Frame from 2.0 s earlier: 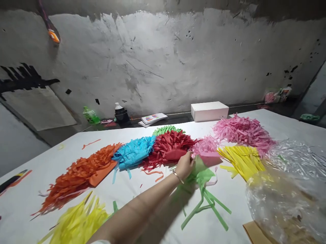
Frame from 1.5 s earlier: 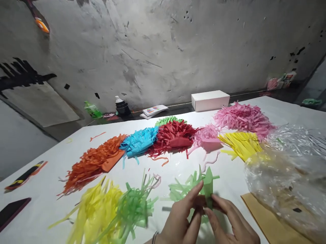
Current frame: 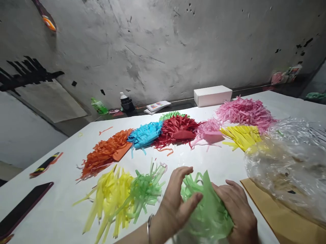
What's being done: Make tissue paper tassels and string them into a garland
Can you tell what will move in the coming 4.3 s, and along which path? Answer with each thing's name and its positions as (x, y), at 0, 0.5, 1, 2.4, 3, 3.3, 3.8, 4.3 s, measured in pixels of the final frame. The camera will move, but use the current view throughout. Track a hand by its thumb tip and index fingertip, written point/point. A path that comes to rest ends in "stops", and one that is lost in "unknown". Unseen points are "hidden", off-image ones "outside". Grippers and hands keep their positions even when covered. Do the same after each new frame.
green fringed tissue sheet: (206, 207) (207, 213) (218, 211) (193, 205) (192, 202) (194, 202) (194, 206) (189, 205)
left hand: (203, 199)/(199, 178) (208, 189)/(207, 177) (222, 223)/(221, 224) (184, 210)/(187, 216) (185, 197)/(186, 201) (189, 212)/(191, 199) (182, 205)/(181, 214) (183, 203)/(181, 208)
right hand: (220, 201)/(212, 188) (227, 209)/(218, 193) (233, 203)/(220, 190) (212, 214)/(207, 211) (207, 216)/(195, 210) (204, 213)/(196, 212) (207, 204)/(206, 213) (199, 206)/(195, 210)

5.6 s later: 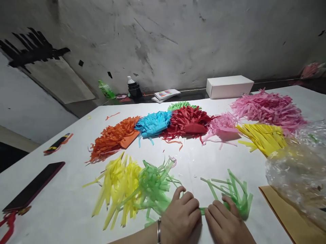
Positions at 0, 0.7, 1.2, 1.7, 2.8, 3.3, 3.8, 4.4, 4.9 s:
green fringed tissue sheet: (203, 211) (201, 212) (207, 210) (209, 203) (238, 220) hidden hidden (306, 215) (305, 210)
left hand: (199, 212)/(199, 218) (196, 209)/(198, 213) (197, 205)/(196, 211) (208, 207)/(204, 211) (240, 230)/(227, 223) unknown
right hand: (214, 216)/(205, 218) (214, 212)/(208, 216) (219, 205)/(218, 211) (216, 212)/(209, 215) unknown

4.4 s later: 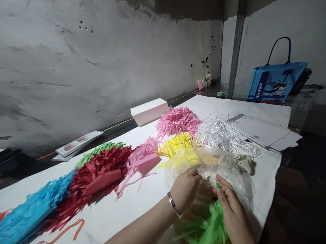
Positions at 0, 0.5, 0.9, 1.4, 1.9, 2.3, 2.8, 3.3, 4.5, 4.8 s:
green fringed tissue sheet: (210, 225) (205, 223) (203, 228) (200, 232) outside outside outside outside outside hidden
left hand: (195, 181)/(199, 186) (206, 180)/(207, 183) (202, 177)/(203, 181) (197, 180)/(200, 171) (193, 214)/(193, 201) (180, 236)/(177, 230) outside outside outside (53, 235)/(59, 218)
right hand: (219, 189)/(217, 178) (215, 190)/(212, 180) (214, 191)/(209, 193) (211, 194)/(207, 194) (200, 215)/(197, 209) (186, 236)/outside outside outside outside (89, 237)/(85, 230)

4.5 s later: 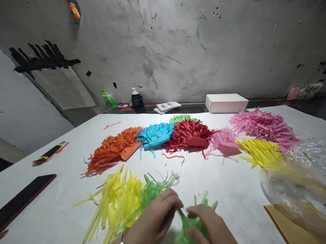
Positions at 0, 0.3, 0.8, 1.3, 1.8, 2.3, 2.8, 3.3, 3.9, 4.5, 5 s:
green fringed tissue sheet: (193, 227) (201, 235) stops
stack of red fringed tissue: (195, 139) (195, 139) (199, 129) (211, 200) (215, 211) (214, 214) (213, 212) (214, 215) stops
left hand: (174, 210)/(182, 216) (189, 152)/(192, 145) (196, 119)/(197, 119) (223, 192)/(211, 166) (222, 196)/(223, 187) (221, 196)/(219, 188) (224, 201)/(220, 188) (214, 193)/(215, 187) (213, 191)/(213, 186) (218, 203)/(217, 187) (212, 195)/(217, 189)
right hand: (193, 227)/(189, 216) (198, 166)/(195, 161) (208, 146)/(206, 141) (221, 187)/(215, 181) (222, 192)/(218, 200) (219, 192)/(216, 202) (219, 193)/(216, 200) (226, 198)/(220, 200) (223, 202)/(218, 198) (222, 200)/(219, 201) (240, 203)/(242, 197)

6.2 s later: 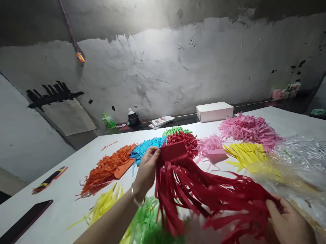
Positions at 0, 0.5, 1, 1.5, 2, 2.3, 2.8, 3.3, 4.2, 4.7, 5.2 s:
green fringed tissue sheet: (166, 236) (166, 236) (166, 236) (166, 236) (166, 236) (166, 236) (166, 236) (166, 236) (130, 223) (121, 236) (121, 236)
stack of red fringed tissue: (174, 166) (177, 144) (172, 132) (187, 147) stops
red fringed tissue sheet: (250, 207) (242, 208) (233, 210) (221, 212) (212, 214) (206, 237) outside outside outside (207, 236) (202, 238)
left hand: (162, 149)/(161, 152) (166, 128)/(166, 126) (165, 119)/(164, 118) (213, 199)/(213, 183) outside/(218, 221) (169, 213)/(173, 212) outside/(170, 237) outside outside/(149, 238) outside unknown

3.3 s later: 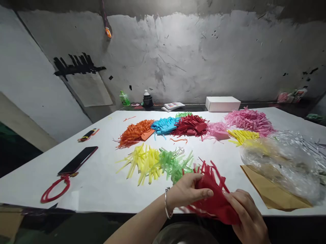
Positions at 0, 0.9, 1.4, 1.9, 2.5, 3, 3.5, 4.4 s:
green fringed tissue sheet: (181, 175) (159, 161) (153, 167) stops
red fringed tissue sheet: (214, 197) (217, 174) (210, 173) (208, 170) (206, 166) (208, 169) (213, 164) (196, 173)
left hand: (215, 193)/(211, 190) (173, 176)/(173, 169) (180, 190)/(180, 176) unknown
right hand: (232, 206)/(224, 194) (233, 176)/(224, 164) (218, 176)/(208, 166) unknown

